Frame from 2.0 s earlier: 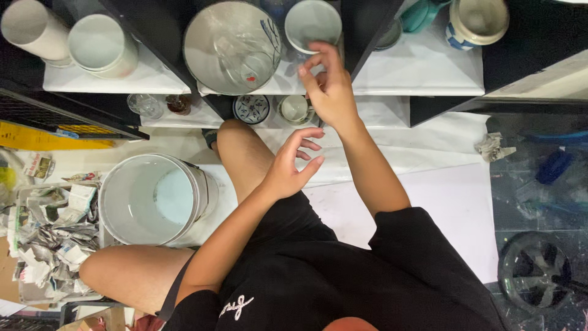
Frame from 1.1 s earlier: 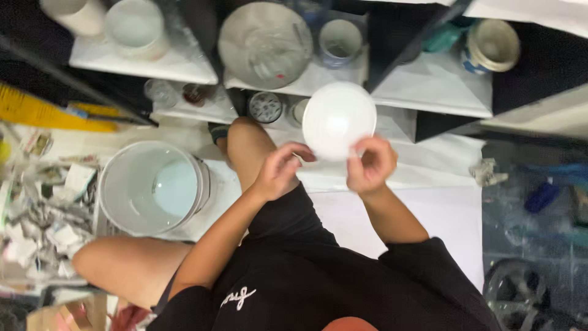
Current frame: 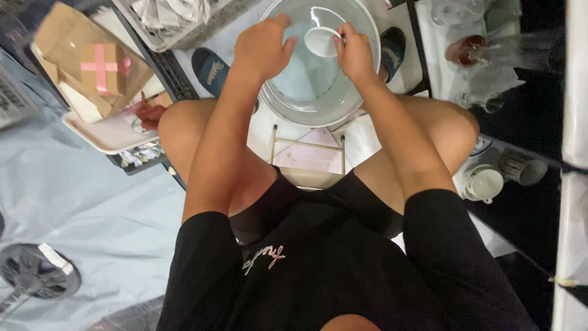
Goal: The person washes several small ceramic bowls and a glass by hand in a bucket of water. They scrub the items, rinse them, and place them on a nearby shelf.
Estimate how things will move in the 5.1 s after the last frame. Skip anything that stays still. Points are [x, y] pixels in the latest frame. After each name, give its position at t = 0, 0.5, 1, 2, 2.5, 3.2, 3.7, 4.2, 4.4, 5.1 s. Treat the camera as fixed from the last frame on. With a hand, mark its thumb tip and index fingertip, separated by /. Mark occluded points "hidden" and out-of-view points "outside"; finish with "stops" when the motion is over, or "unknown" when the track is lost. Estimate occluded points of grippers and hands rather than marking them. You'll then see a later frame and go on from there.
small white ceramic bowl: [322, 41] [313, 71] [320, 58] [317, 62] [317, 57] [321, 35] [321, 78] [311, 77] [311, 67] [314, 62]
left hand: [295, 38]/[287, 20] [296, 49]/[288, 27] [297, 48]/[293, 33] [312, 63]/[304, 46] [313, 58]/[306, 40] [305, 82]/[296, 70] [305, 84]/[296, 71] [294, 70]/[288, 61] [302, 69]/[292, 53] [309, 59]/[305, 43]
right hand: [335, 38]/[340, 35] [325, 63]/[324, 62] [334, 54]/[334, 49] [324, 58]/[322, 58] [325, 59]/[321, 55] [337, 39]/[327, 22] [334, 71]/[338, 66] [325, 69]/[326, 64] [326, 61]/[326, 55] [319, 55]/[322, 57]

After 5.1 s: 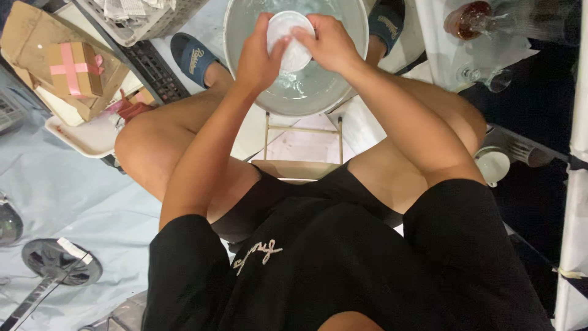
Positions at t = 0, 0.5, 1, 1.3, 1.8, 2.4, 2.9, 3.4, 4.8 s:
small white ceramic bowl: [290, 40] [293, 39] [295, 33] [296, 30] [296, 3] [305, 46] [300, 35] [306, 44] [300, 37]
left hand: [285, 38]/[278, 19] [286, 44]/[281, 21] [287, 37]/[281, 3] [281, 38]/outside [260, 45]/[256, 16] [270, 52]/[268, 32] [279, 38]/[272, 19] [303, 53]/[290, 26] [296, 45]/[291, 18]
right hand: [297, 31]/[301, 33] [295, 37]/[299, 36] [299, 39]/[297, 21] [305, 27]/[300, 20] [314, 3]/outside [321, 38]/[323, 32] [317, 29]/[310, 19] [324, 37]/[321, 27] [314, 27]/[306, 13]

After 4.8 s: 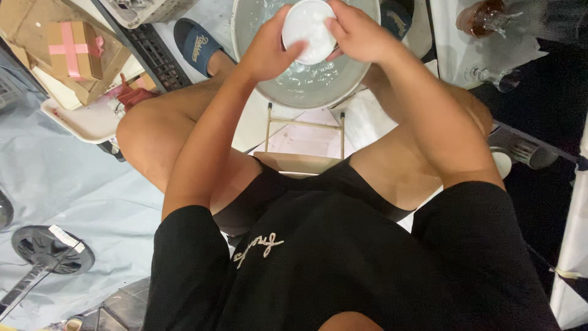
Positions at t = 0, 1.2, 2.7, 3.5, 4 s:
small white ceramic bowl: [310, 31] hidden [295, 32] [299, 29] [299, 26]
left hand: [306, 40]/[302, 11] [288, 55]/[284, 32] [283, 32]/[284, 15] [291, 25]/outside [292, 31]/[283, 6]

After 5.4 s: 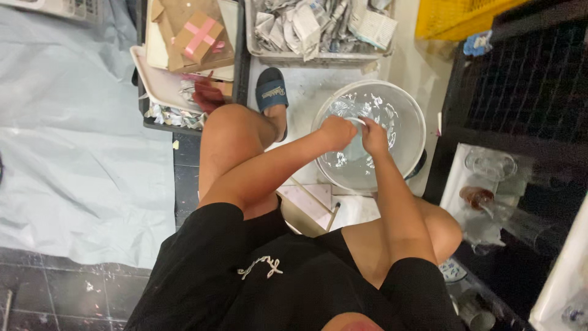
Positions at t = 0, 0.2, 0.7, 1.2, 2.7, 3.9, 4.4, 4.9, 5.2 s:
small white ceramic bowl: [356, 123] [358, 130] [351, 144] [358, 140] [369, 121] [364, 134] [356, 133] [364, 132] [361, 132]
left hand: [345, 140]/[345, 137] [344, 141]/[349, 137] [350, 135]/[351, 129] [352, 138]/[351, 120] [360, 122]/[368, 105] [342, 131]/[349, 129] [349, 129]/[354, 111] [358, 133]/[363, 120] [361, 133]/[365, 121]
right hand: [364, 126]/[361, 117] [358, 128]/[359, 123] [355, 140]/[353, 134] [362, 138]/[360, 132] [376, 128]/[375, 121] [376, 139]/[380, 133] [366, 137]/[366, 129] [372, 135]/[373, 125] [369, 130]/[366, 135]

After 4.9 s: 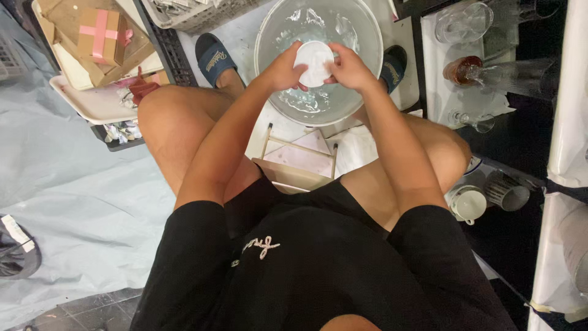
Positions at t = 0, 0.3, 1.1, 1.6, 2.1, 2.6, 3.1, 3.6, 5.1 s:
small white ceramic bowl: [314, 63] [312, 65] [315, 60] [329, 42] [317, 78] [313, 65] [317, 63] [337, 41] [327, 60]
left hand: [307, 68]/[307, 51] [310, 66]/[309, 51] [308, 79]/[311, 41] [291, 86]/[298, 50] [284, 78]/[293, 58] [308, 58]/[304, 49] [313, 74]/[310, 48] [300, 68]/[313, 39] [296, 77]/[296, 64]
right hand: [325, 63]/[323, 51] [320, 59]/[320, 65] [325, 54]/[322, 48] [341, 46]/[342, 38] [332, 74]/[330, 69] [327, 58]/[327, 58] [323, 60]/[331, 61] [348, 46]/[348, 39] [340, 54]/[345, 49]

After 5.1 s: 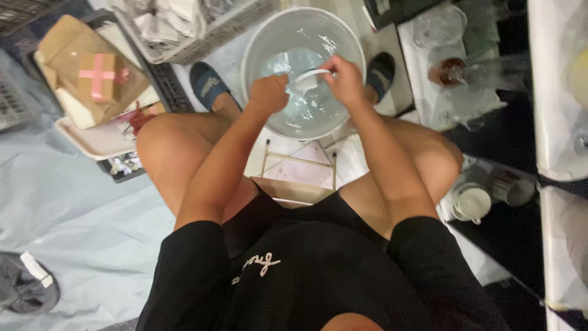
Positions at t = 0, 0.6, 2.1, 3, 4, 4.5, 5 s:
small white ceramic bowl: [311, 77] [354, 106] outside outside outside hidden hidden
blue patterned mug with white interior: hidden hidden outside outside [578, 316] [399, 177] [287, 96]
left hand: [284, 96]/[283, 83] [316, 56]/[314, 48] [456, 282]/[473, 281] [446, 272]/[461, 268] [445, 253]/[466, 237] [380, 185]/[384, 143] [287, 87]/[283, 79]
right hand: [323, 70]/[327, 65] [337, 90]/[351, 85] [537, 282]/[549, 283] [544, 301]/[555, 304] [532, 306]/[545, 304] [421, 205]/[420, 194] [355, 74]/[362, 86]

